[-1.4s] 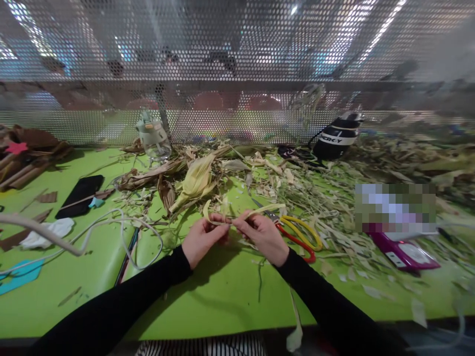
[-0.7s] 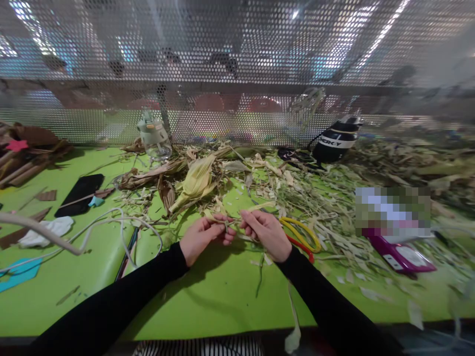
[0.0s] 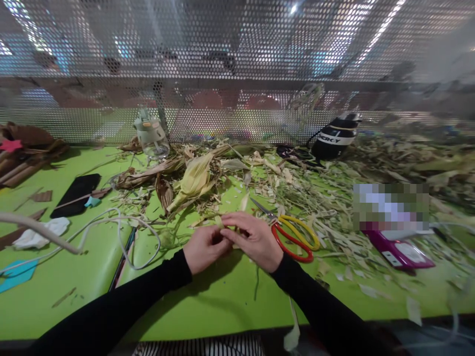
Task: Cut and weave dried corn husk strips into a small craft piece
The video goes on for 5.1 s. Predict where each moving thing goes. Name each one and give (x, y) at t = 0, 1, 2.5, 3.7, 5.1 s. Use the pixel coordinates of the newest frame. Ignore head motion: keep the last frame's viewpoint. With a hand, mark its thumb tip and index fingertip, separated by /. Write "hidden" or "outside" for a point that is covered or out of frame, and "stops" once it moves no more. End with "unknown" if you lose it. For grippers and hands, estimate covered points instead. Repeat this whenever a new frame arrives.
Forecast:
left hand: (235, 239)/(232, 244) (233, 227)/(230, 226) (227, 220)/(228, 221) (228, 230)/(226, 225) (228, 226)/(221, 221)
right hand: (225, 228)/(220, 223) (235, 221)/(235, 223) (231, 225)/(232, 224) (235, 214)/(239, 214) (222, 233)/(230, 235)

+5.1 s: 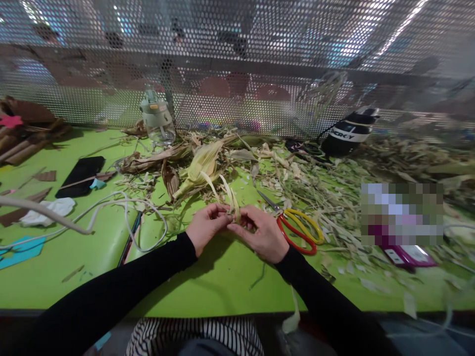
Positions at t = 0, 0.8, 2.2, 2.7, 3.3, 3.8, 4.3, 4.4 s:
left hand: (237, 216)/(229, 211) (233, 226)/(231, 224) (239, 222)/(233, 217) (233, 216)/(229, 213) (235, 227)/(230, 227) (237, 217)/(231, 219) (236, 217)/(227, 223) (235, 220)/(226, 225)
right hand: (231, 222)/(238, 225) (239, 231)/(237, 228) (237, 216)/(242, 221) (233, 221)/(235, 220) (235, 221)/(236, 227) (242, 209)/(240, 217) (238, 217)/(236, 218) (238, 219)/(233, 218)

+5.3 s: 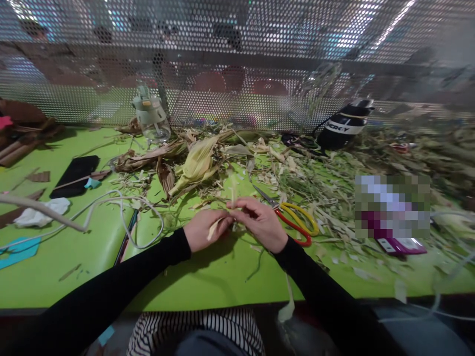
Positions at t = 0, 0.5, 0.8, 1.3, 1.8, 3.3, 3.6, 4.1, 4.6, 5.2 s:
woven corn husk strips: (231, 215) (233, 218) (231, 214) (231, 217) (229, 220) (235, 210) (234, 212) (231, 204) (224, 199) (229, 207)
left hand: (233, 217)/(229, 231) (234, 218)/(227, 232) (234, 214)/(227, 224) (231, 211)/(226, 222) (232, 212)/(228, 221) (239, 218)/(235, 216) (239, 216)/(234, 215) (233, 207)/(227, 200) (229, 200)/(228, 195) (236, 214)/(230, 210)
right hand: (232, 210)/(229, 208) (239, 205)/(233, 202) (239, 208)/(232, 205) (235, 216)/(232, 216) (231, 219)/(231, 219) (235, 212)/(235, 210) (234, 213)/(235, 213) (226, 216)/(228, 225) (223, 243)/(223, 249) (237, 203)/(236, 216)

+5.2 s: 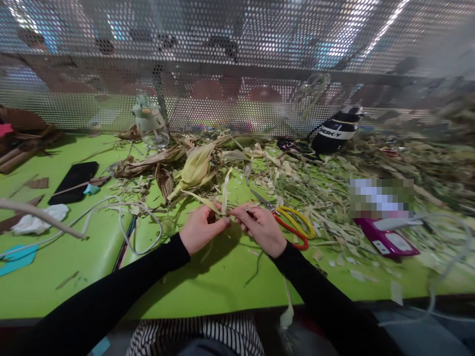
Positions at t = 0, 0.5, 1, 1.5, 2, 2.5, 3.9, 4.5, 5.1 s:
woven corn husk strips: (226, 212) (227, 217) (230, 224) (239, 227) (235, 221) (227, 206) (226, 213) (231, 224) (235, 224)
left hand: (233, 218)/(227, 214) (238, 225)/(234, 228) (239, 233)/(233, 239) (242, 235)/(240, 246) (240, 223)/(228, 239) (229, 208)/(232, 205) (230, 213)/(227, 218) (229, 230)/(238, 239) (239, 233)/(239, 239)
right hand: (234, 208)/(234, 220) (232, 214)/(235, 223) (227, 219)/(228, 219) (229, 216)/(232, 217) (237, 204)/(241, 218) (224, 218)/(232, 230) (246, 204)/(236, 210) (232, 213)/(225, 216) (231, 215)/(232, 216)

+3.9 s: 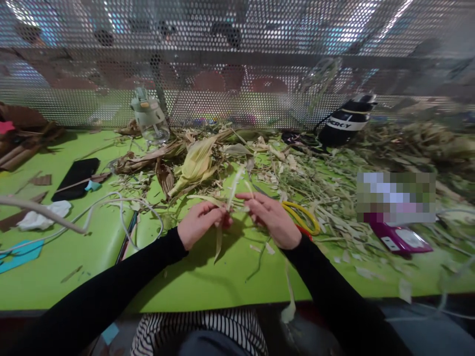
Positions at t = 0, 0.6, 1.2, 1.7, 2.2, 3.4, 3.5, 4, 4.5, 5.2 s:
woven corn husk strips: (227, 209) (232, 220) (236, 220) (236, 217) (228, 210) (231, 213) (231, 213) (227, 212) (232, 213) (228, 206)
left hand: (230, 209)/(228, 214) (230, 226)/(239, 235) (240, 229)/(240, 235) (238, 218)/(242, 234) (231, 207)/(226, 211) (232, 220)/(230, 222) (227, 216)/(231, 218) (235, 214)/(228, 216) (231, 215)/(233, 214) (231, 207)/(226, 207)
right hand: (248, 199)/(237, 205) (233, 209)/(226, 212) (232, 211)/(234, 212) (233, 206)/(232, 210) (230, 209)/(231, 213) (234, 207)/(237, 216) (236, 203)/(237, 214) (230, 210)/(230, 209) (242, 196)/(240, 207) (230, 212)/(232, 211)

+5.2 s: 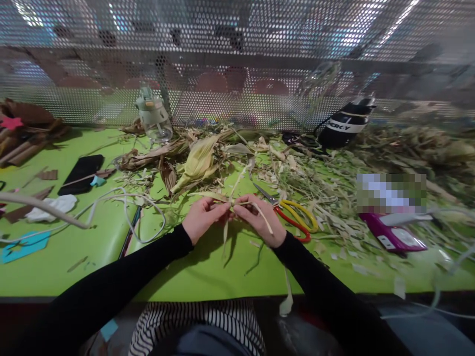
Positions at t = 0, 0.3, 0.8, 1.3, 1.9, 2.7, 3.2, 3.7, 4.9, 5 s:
woven corn husk strips: (230, 203) (223, 196) (229, 204) (229, 201) (233, 205) (225, 197) (224, 203) (222, 201) (220, 199) (218, 197)
left hand: (232, 204)/(228, 204) (227, 197)/(223, 192) (230, 210)/(228, 206) (232, 204)/(224, 202) (234, 219)/(230, 213) (229, 199)/(222, 201) (233, 205)/(226, 206) (229, 204)/(225, 203) (230, 199)/(222, 201) (227, 195)/(221, 198)
right hand: (232, 208)/(234, 208) (223, 217)/(222, 213) (234, 207)/(232, 209) (233, 207)/(231, 208) (238, 205)/(237, 206) (235, 206)/(232, 203) (232, 210)/(234, 210) (234, 209)/(236, 214) (231, 211)/(231, 214) (231, 209)/(229, 210)

